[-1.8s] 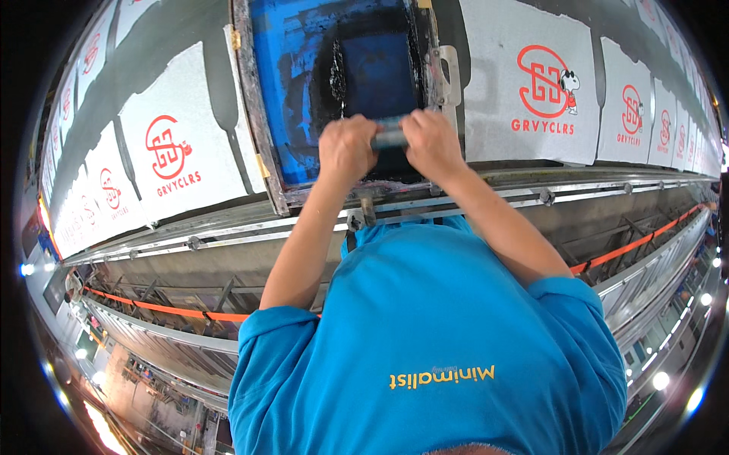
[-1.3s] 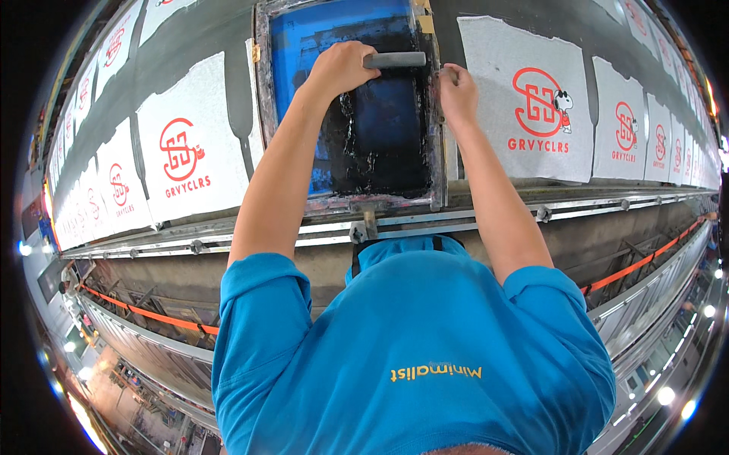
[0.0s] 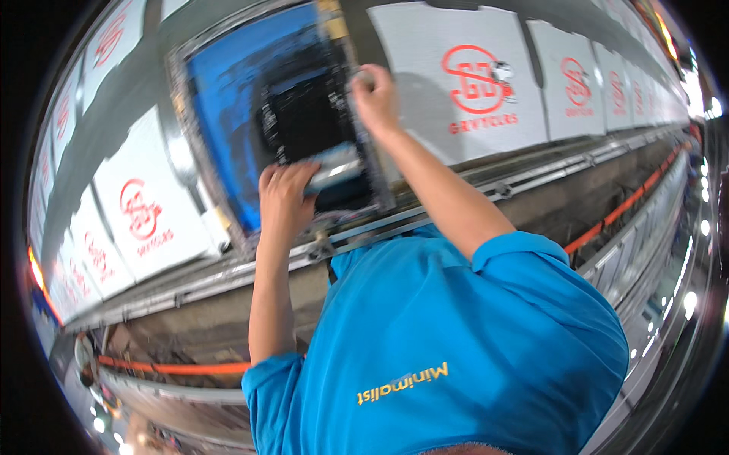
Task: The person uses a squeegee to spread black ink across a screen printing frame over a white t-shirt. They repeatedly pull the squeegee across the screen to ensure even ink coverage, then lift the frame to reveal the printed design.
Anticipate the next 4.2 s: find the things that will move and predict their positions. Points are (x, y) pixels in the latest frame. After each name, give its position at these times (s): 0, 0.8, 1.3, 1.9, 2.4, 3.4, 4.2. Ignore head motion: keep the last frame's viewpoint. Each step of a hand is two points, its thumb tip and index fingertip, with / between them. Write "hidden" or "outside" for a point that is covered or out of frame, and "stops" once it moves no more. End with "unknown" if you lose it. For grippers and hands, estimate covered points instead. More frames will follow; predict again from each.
screen printing frame with blue mesh: (279, 119) (272, 126) (272, 126) (272, 126) (277, 125) (173, 183) (145, 205)
metal-handled squeegee: (327, 171) (300, 76) (315, 144) (327, 169) (313, 112) (220, 230) (145, 171)
left hand: (310, 192)/(315, 165) (292, 91)/(289, 83) (312, 156)/(306, 144) (311, 183)/(317, 163) (302, 128)/(300, 111) (215, 246)/(210, 225) (142, 186)/(141, 174)
right hand: (355, 78)/(363, 70) (309, 83)/(310, 71) (331, 146)/(327, 134) (343, 169)/(337, 159) (365, 77)/(370, 70) (222, 120)/(230, 106) (170, 171)/(180, 152)

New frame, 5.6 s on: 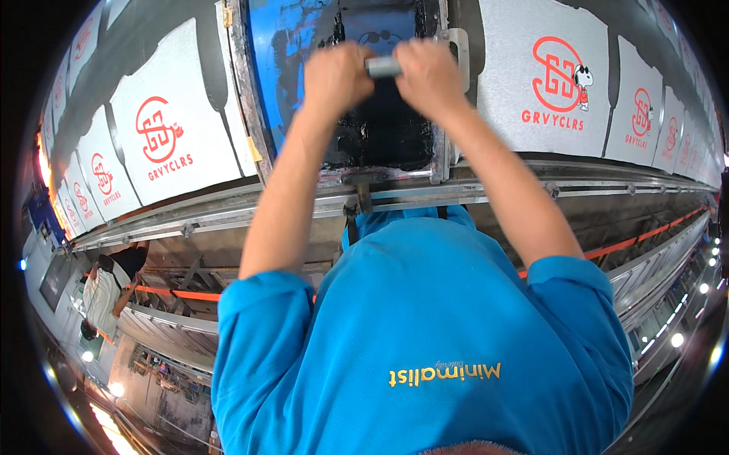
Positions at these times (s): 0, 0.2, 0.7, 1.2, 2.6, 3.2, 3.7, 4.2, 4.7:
screen printing frame with blue mesh: (339, 63) (339, 63) (334, 56) (322, 58) (149, 134) (149, 134) (149, 134) (149, 134) (172, 116)
metal-handled squeegee: (383, 67) (387, 134) (377, 20) (378, 151) (165, 86) (184, 178) (176, 114) (181, 172) (171, 159)
left hand: (363, 75)/(370, 59) (366, 142)/(378, 124) (358, 36)/(367, 19) (357, 174)/(372, 146) (167, 94)/(169, 81) (184, 180)/(183, 170) (171, 120)/(175, 111) (184, 182)/(181, 162) (171, 169)/(170, 156)
right hand: (400, 70)/(401, 62) (398, 142)/(403, 131) (444, 30)/(452, 23) (447, 8)/(452, 5) (163, 91)/(165, 74) (189, 175)/(186, 172) (183, 114)/(179, 109) (178, 161)/(183, 142) (208, 81)/(226, 73)

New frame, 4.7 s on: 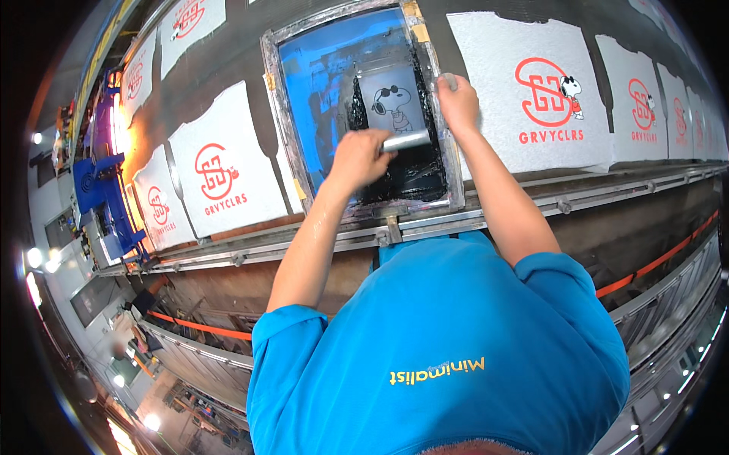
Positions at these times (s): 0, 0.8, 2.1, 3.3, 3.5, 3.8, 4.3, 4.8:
screen printing frame with blue mesh: (362, 108) (356, 107) (416, 227) (497, 289) (459, 300) (397, 310) (351, 335) (326, 334)
metal-handled squeegee: (396, 142) (409, 182) (353, 213) (403, 321) (367, 336) (307, 335) (276, 344) (256, 337)
left hand: (392, 153)/(394, 139) (399, 205)/(407, 181) (326, 194)/(366, 195) (377, 324)/(400, 287) (333, 338)/(365, 304) (277, 328)/(306, 308) (249, 338)/(275, 319) (236, 335)/(260, 324)
right hand: (441, 78)/(448, 79) (445, 74)/(455, 68) (533, 299)/(530, 292) (544, 296)/(539, 297) (526, 303)/(521, 303) (479, 312)/(482, 308) (447, 336)/(453, 333) (437, 342)/(450, 336)

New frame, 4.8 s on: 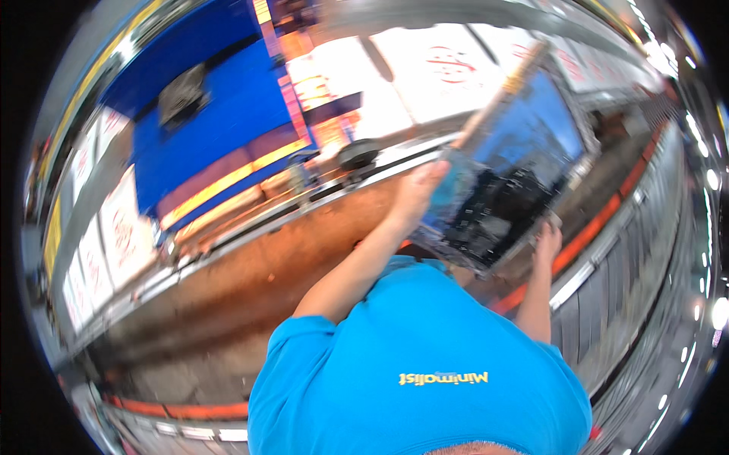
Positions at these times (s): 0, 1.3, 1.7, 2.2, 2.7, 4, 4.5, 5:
screen printing frame with blue mesh: (510, 165) (517, 153) (473, 92) (204, 70) (208, 115) (217, 166) (225, 161) (229, 168)
metal-handled squeegee: (449, 189) (493, 165) (412, 106) (187, 131) (192, 189) (179, 208) (177, 214) (183, 212)
left hand: (444, 163)/(456, 167) (486, 149)/(477, 156) (381, 86)/(413, 104) (157, 140)/(182, 129) (168, 194)/(183, 183) (157, 212)/(168, 202) (155, 214)/(166, 206) (161, 208)/(172, 205)
right hand: (548, 224)/(550, 222) (576, 183)/(560, 180) (598, 131)/(579, 119) (440, 32)/(425, 32) (266, 69)/(274, 65) (251, 93)/(260, 89) (242, 108)/(255, 100) (255, 92)/(267, 87)

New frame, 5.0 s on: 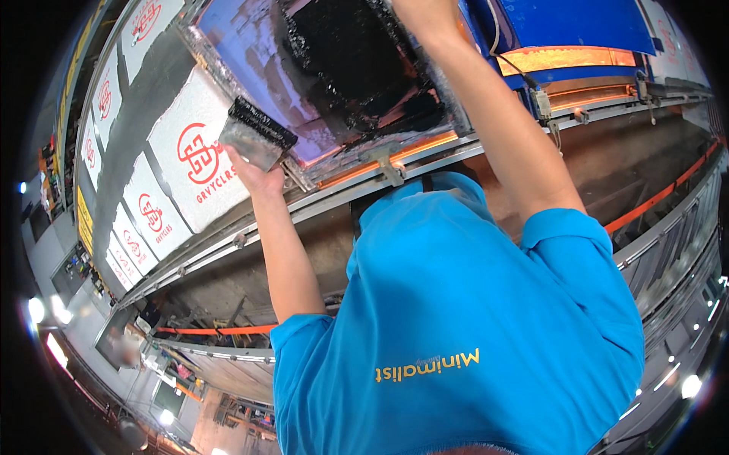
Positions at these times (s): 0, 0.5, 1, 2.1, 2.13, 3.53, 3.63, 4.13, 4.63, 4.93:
screen printing frame with blue mesh: (325, 63) (330, 65) (335, 70) (325, 70) (319, 70) (319, 70) (319, 70) (323, 73) (314, 71) (252, 110)
metal-handled squeegee: (257, 135) (258, 138) (353, 92) (347, 17) (345, 17) (370, 91) (374, 104) (348, 53) (374, 116) (317, 140)
left hand: (224, 147)/(236, 131) (223, 152)/(239, 134) (362, 102)/(348, 88) (336, 29)/(326, 25) (335, 28)/(326, 25) (357, 92)/(357, 89) (365, 110)/(365, 104) (342, 67)/(342, 56) (364, 134)/(371, 112) (311, 158)/(309, 137)
right hand: outside outside (409, 3)/outside (380, 9)/outside (370, 7)/outside (386, 85)/(382, 80) (388, 104)/(385, 95) (397, 18)/(402, 19) (396, 11)/(400, 10) (323, 27)/(331, 19)

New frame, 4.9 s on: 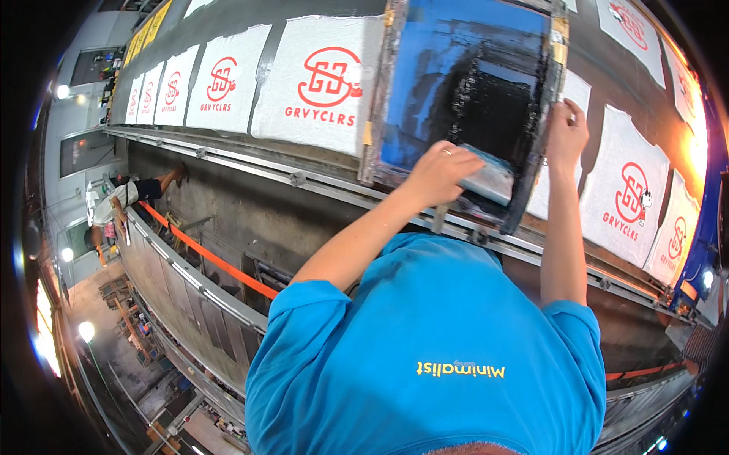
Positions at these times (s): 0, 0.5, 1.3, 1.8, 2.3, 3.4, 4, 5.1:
screen printing frame with blue mesh: (467, 100) (324, 73) (319, 73) (319, 73) (319, 73) (313, 72) (225, 83) (231, 86)
metal-handled squeegee: (481, 176) (348, 139) (374, 51) (346, 112) (360, 91) (330, 142) (229, 132) (233, 84)
left hand: (457, 184)/(479, 168) (328, 148)/(345, 130) (364, 57)/(367, 53) (341, 115)/(344, 111) (352, 91)/(357, 88) (309, 156)/(325, 136) (220, 140)/(226, 126) (229, 86)/(236, 79)
right hand: (559, 103)/(562, 101) (422, 72)/(432, 70) (379, 58)/(384, 54) (360, 113)/(360, 111) (374, 94)/(372, 89) (405, 49)/(415, 48) (263, 72)/(274, 67) (240, 87)/(241, 83)

